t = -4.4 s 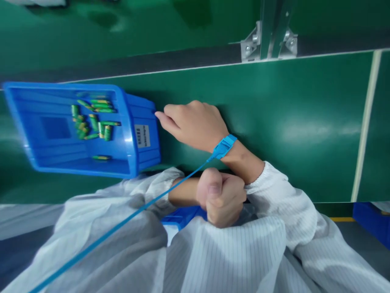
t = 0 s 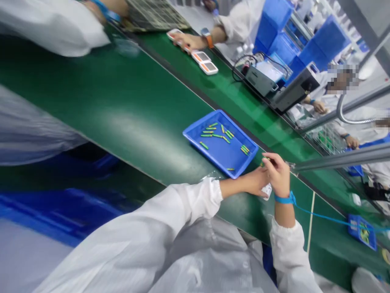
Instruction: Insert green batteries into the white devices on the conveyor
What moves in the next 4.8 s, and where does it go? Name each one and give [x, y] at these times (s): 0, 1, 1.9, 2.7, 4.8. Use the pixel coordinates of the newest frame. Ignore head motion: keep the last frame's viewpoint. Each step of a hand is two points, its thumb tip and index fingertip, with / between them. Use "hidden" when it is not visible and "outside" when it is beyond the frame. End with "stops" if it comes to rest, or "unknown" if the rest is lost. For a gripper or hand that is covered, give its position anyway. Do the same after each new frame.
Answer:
pair of green batteries: [263, 164] [269, 193] [268, 193] [270, 199] hidden
left hand: [268, 196]/[271, 184] [260, 200]/[266, 187] [260, 201]/[264, 187] [260, 206]/[273, 195] unknown
right hand: [263, 159]/[260, 156] [270, 204]/[265, 195] [269, 198]/[266, 189] [266, 201]/[274, 190] [249, 158]/[248, 156]

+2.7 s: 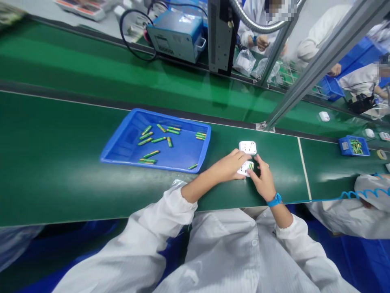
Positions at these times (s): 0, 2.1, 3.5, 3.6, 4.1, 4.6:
pair of green batteries: hidden [190, 139] [251, 153] [249, 152] [252, 156] [252, 157]
right hand: [248, 170]/[253, 156] [195, 142]/[192, 140] [255, 159]/[248, 153] [254, 159]/[246, 155] [256, 153]/[253, 150] [257, 162]/[251, 152]

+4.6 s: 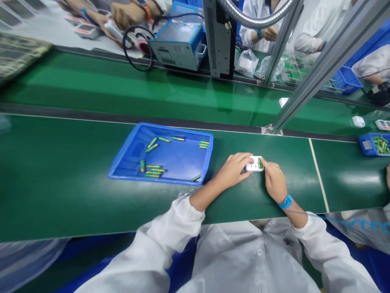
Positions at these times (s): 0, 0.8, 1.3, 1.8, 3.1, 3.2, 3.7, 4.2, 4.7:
white digital timer: [255, 164] [345, 160] [347, 127] [347, 127] [347, 127] [347, 127] [347, 127] hidden hidden
white digital timer: [284, 103] [284, 103] hidden hidden hidden hidden hidden [245, 163] [245, 159]
white digital timer: hidden [360, 122] [348, 118] [325, 120] hidden hidden hidden [258, 169] [258, 169]
pair of green batteries: hidden hidden hidden hidden hidden hidden hidden [238, 158] [252, 158]
left hand: [250, 172]/[253, 165] [257, 147]/[259, 136] unknown
right hand: [266, 170]/[258, 159] [328, 166]/[324, 159] [328, 113]/[333, 112] [318, 126]/[323, 120] [201, 145]/[201, 146] [201, 144]/[201, 147] [202, 154]/[199, 155] [236, 158]/[235, 155] [252, 161]/[250, 161]

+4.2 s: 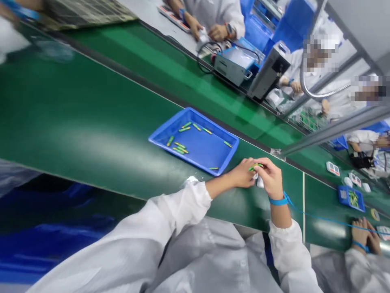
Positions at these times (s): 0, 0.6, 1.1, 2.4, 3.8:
left hand: [254, 178]/[261, 168] [256, 178]/[263, 161] [255, 179]/[263, 162] [257, 176]/[266, 160] [256, 177]/[261, 160]
right hand: [255, 167]/[253, 163] [258, 174]/[255, 174] [259, 177]/[257, 170] [261, 170]/[262, 164] [262, 173]/[258, 166]

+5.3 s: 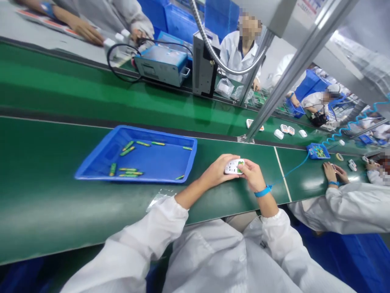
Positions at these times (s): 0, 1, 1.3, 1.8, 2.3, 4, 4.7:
white digital timer: [234, 167] [287, 161] [287, 161] hidden hidden hidden hidden
white digital timer: hidden [231, 160] [229, 161] [230, 161] hidden [220, 158] [219, 155]
white digital timer: [278, 133] [269, 137] [244, 164] [237, 169] stops
white digital timer: [303, 133] [303, 133] [303, 133] [290, 135] [279, 136] hidden [252, 163]
pair of green batteries: hidden hidden hidden hidden hidden [204, 143] [223, 151]
left hand: [238, 176]/[239, 158] [226, 166]/[229, 162] [228, 169]/[232, 163] [237, 179]/[242, 169] [239, 178]/[238, 169] [227, 159]/[222, 150] [222, 161]/[218, 148]
right hand: [238, 165]/[238, 163] [265, 142]/[269, 137] [246, 165]/[247, 153] unknown

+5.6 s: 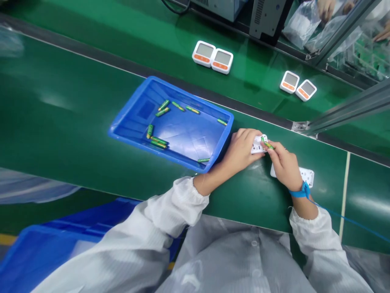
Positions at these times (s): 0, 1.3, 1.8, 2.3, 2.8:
left hand: [263, 152]/[262, 137] [267, 148]/[268, 141] [263, 148]/[265, 145] [266, 156]/[270, 138] [267, 156]/[267, 137]
right hand: [268, 150]/[261, 145] [271, 149]/[268, 145] [266, 151]/[264, 146] [277, 142]/[278, 145] [271, 146]/[268, 146]

